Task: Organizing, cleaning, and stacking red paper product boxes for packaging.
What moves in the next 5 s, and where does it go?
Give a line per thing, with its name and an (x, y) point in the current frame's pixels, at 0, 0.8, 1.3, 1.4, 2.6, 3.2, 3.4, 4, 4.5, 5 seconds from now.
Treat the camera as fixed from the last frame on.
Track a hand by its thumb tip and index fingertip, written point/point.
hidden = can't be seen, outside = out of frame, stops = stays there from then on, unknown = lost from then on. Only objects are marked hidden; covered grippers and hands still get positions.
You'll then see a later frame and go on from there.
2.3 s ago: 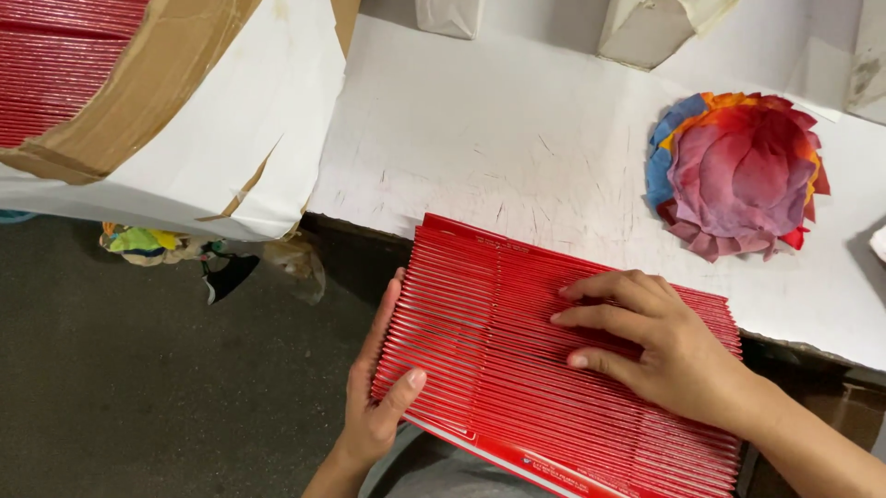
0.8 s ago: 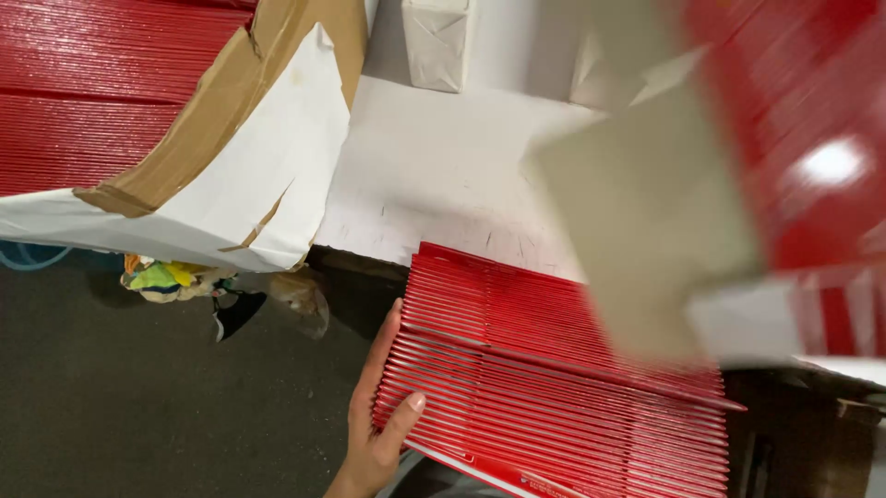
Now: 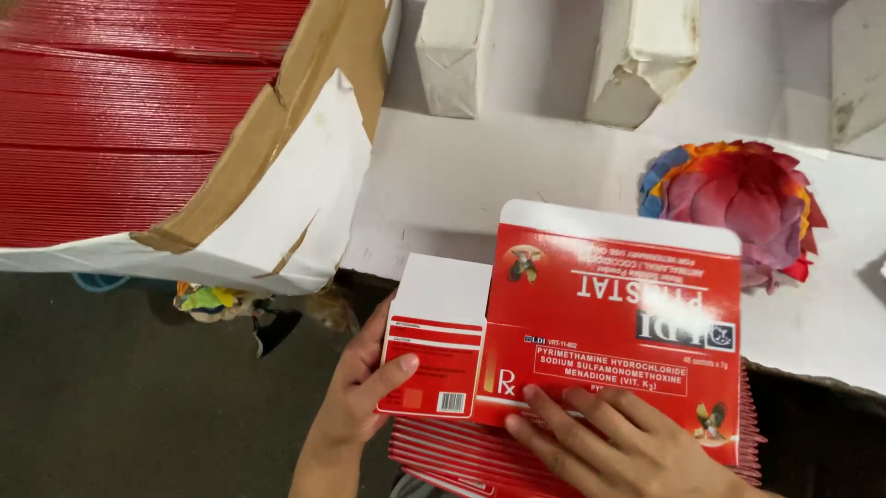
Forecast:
stack of flat red product boxes: (540, 450) (542, 447) (569, 389) (574, 389) (557, 426) (535, 406) (533, 404) (540, 371) (537, 379) (560, 375)
single red Pyristat box: (588, 339) (595, 335) (744, 155) (777, 123) (524, 303) (540, 318) hidden hidden hidden hidden
left hand: (413, 357)/(421, 290) (414, 359)/(418, 294) (427, 285)/(434, 246) (460, 295)/(450, 241) (444, 408)/(436, 375) (435, 349)/(429, 307) (414, 307)/(434, 282) (396, 332)/(410, 316) (403, 340)/(397, 299) (399, 330)/(417, 286)
right hand: (571, 463)/(525, 409) (567, 465)/(521, 409) (820, 206)/(767, 200) (796, 201)/(778, 173) (570, 285)/(521, 261) (567, 331)/(524, 303) (541, 313)/(510, 289) (746, 471)/(742, 394) (672, 455)/(716, 354) (785, 448)/(745, 372)

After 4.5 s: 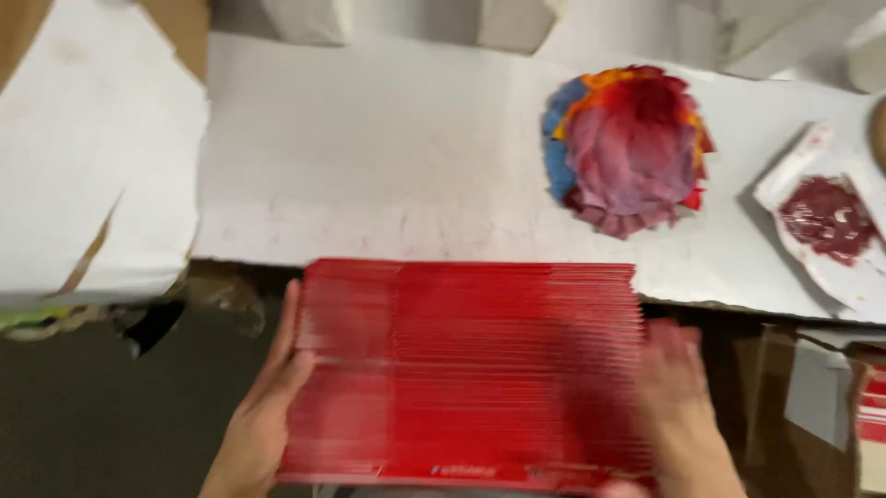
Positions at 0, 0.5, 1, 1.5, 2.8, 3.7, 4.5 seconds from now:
stack of flat red product boxes: (464, 373) (489, 364) (498, 361) (483, 365) (468, 365) (470, 346) (464, 329)
multicolored round rag: (627, 149) (627, 149) (627, 149) (627, 149) (614, 185) (621, 355) (624, 384)
left hand: (301, 347)/(293, 291) (286, 345)/(313, 276) (284, 313)/(315, 252) (311, 315)/(324, 253) (430, 389)/(423, 287) (445, 420)/(438, 280) (450, 409)/(444, 275)
right hand: (609, 439)/(650, 324) (714, 412)/(673, 328) (706, 382)/(649, 335) (691, 381)/(708, 355) (692, 123)/(695, 116) (631, 383)/(619, 362) (586, 434)/(580, 420)

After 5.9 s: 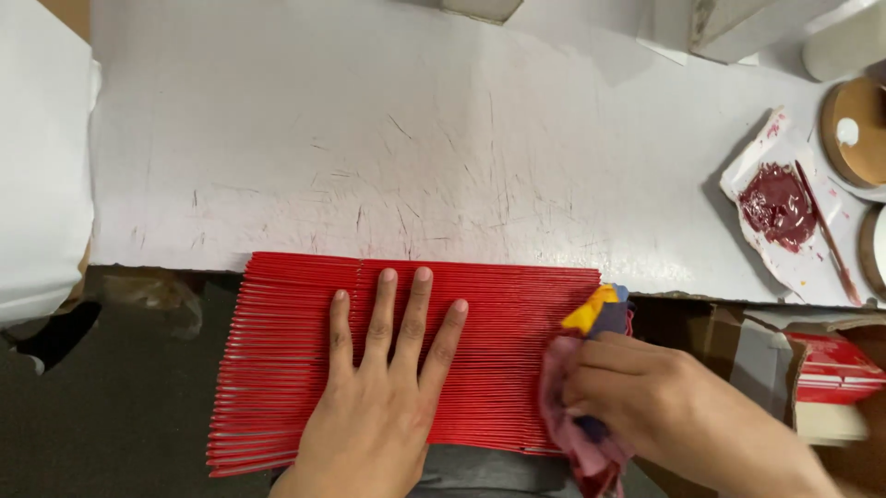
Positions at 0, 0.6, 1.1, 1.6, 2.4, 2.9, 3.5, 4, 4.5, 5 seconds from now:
stack of flat red product boxes: (415, 357) (419, 356) (421, 354) (405, 361) (414, 358) (417, 366) (414, 374) (416, 381) (421, 377) (419, 364)
multicolored round rag: (588, 385) (573, 380) (568, 374) (573, 368) (546, 364) (565, 361) (590, 349) (580, 329) (558, 315) (584, 337)
left hand: (423, 392)/(457, 298) (425, 393)/(457, 299) (432, 402)/(457, 300) (457, 421)/(450, 305) (429, 415)/(445, 303) (442, 414)/(450, 306) (458, 414)/(456, 308) (464, 416)/(457, 307) (463, 410)/(460, 308) (424, 410)/(453, 301)
right hand: (578, 422)/(570, 403) (528, 383)/(512, 372) (516, 373)/(499, 359) (563, 409)/(536, 355) (502, 358)/(489, 346) (523, 335)/(510, 327) (572, 316)/(551, 306) (544, 290)/(529, 281) (511, 272)/(496, 267) (585, 344)/(573, 323)

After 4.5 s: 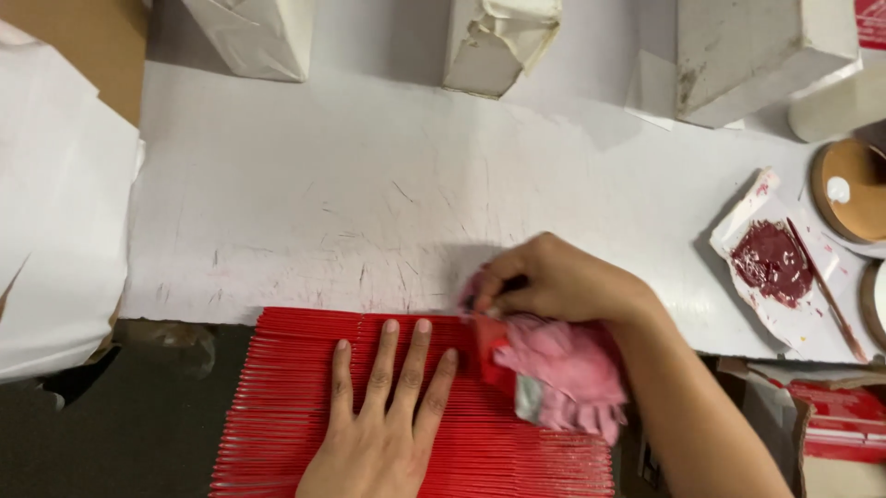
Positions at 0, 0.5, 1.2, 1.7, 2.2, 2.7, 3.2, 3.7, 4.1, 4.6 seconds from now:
stack of flat red product boxes: (415, 412) (414, 399) (403, 399) (414, 410) (399, 410) (392, 403) (394, 403) (406, 402) stops
multicolored round rag: (547, 353) (568, 375) (574, 423) (562, 427) (407, 435) (412, 422) (443, 399) (453, 393) (423, 389) (440, 359)
left hand: (457, 446)/(451, 346) (420, 446)/(446, 339) (410, 457)/(438, 338) (326, 493)/(293, 382) (329, 469)/(285, 392) (331, 469)/(288, 391) (334, 482)/(272, 356) (340, 483)/(275, 357) (340, 487)/(271, 357) (340, 497)/(246, 350)
right hand: (502, 312)/(488, 306) (569, 382)/(558, 361) outside (561, 495)/(547, 485) (388, 492)/(358, 486) (402, 479)/(382, 486) (423, 437)/(406, 449) (419, 421)/(401, 436) (390, 411)/(378, 417) (396, 384)/(382, 389)

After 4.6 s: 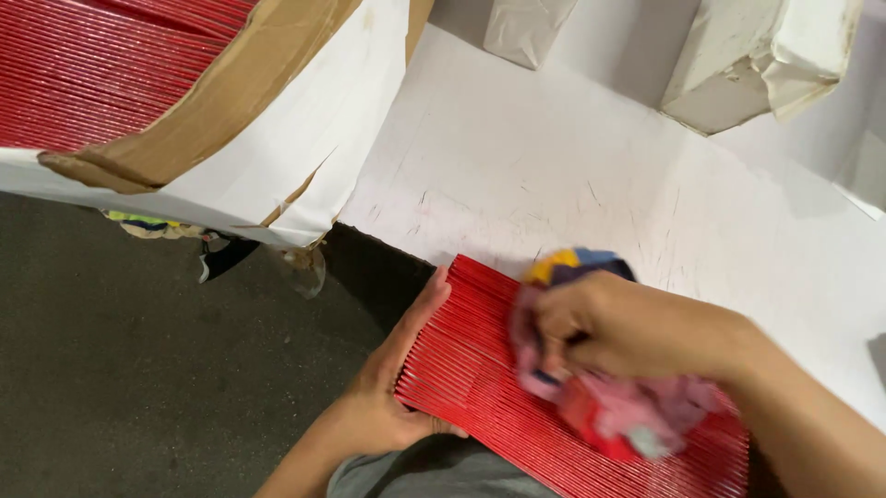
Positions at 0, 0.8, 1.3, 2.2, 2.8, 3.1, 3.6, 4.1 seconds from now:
stack of flat red product boxes: (568, 387) (569, 394) (573, 397) (574, 403) (582, 403) (580, 407) (582, 402) (579, 398)
multicolored round rag: (609, 357) (566, 333) (571, 328) (667, 374) (653, 372) (600, 352) (599, 369) (572, 358)
right hand: (557, 365)/(542, 365) (525, 315)/(510, 312) (542, 291)/(522, 289) (584, 331)/(573, 323) (593, 343)/(578, 332) (548, 323)/(537, 319) (532, 379)/(525, 343) (535, 356)/(520, 356)

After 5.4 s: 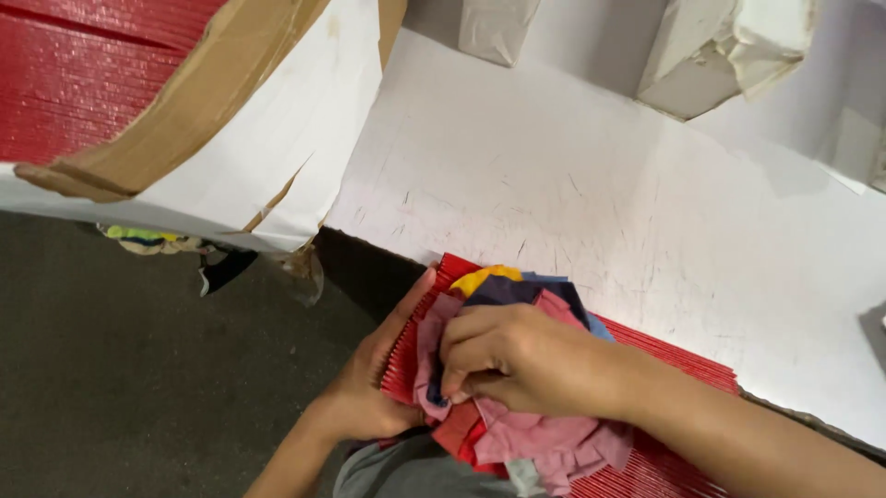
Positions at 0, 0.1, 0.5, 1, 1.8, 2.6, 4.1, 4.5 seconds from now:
stack of flat red product boxes: (556, 380) (561, 386) (568, 390) (548, 395) (549, 394) (528, 378) (498, 405) (497, 407)
multicolored round rag: (523, 380) (555, 393) (583, 374) (589, 382) (667, 479) (686, 472) (691, 462) (686, 449)
left hand: (457, 425)/(426, 270) (459, 434)/(427, 272) (461, 445)/(423, 268) (454, 444)/(424, 273) outside/(612, 394) (591, 477)/(621, 359) (585, 463)/(602, 370) (577, 455)/(603, 365)
right hand: (477, 409)/(469, 403) (511, 425)/(500, 420) (527, 330)/(526, 319) (549, 350)/(533, 329) (707, 432)/(725, 404) (671, 496)/(681, 488) (684, 394)/(673, 381) (689, 388)/(681, 378)

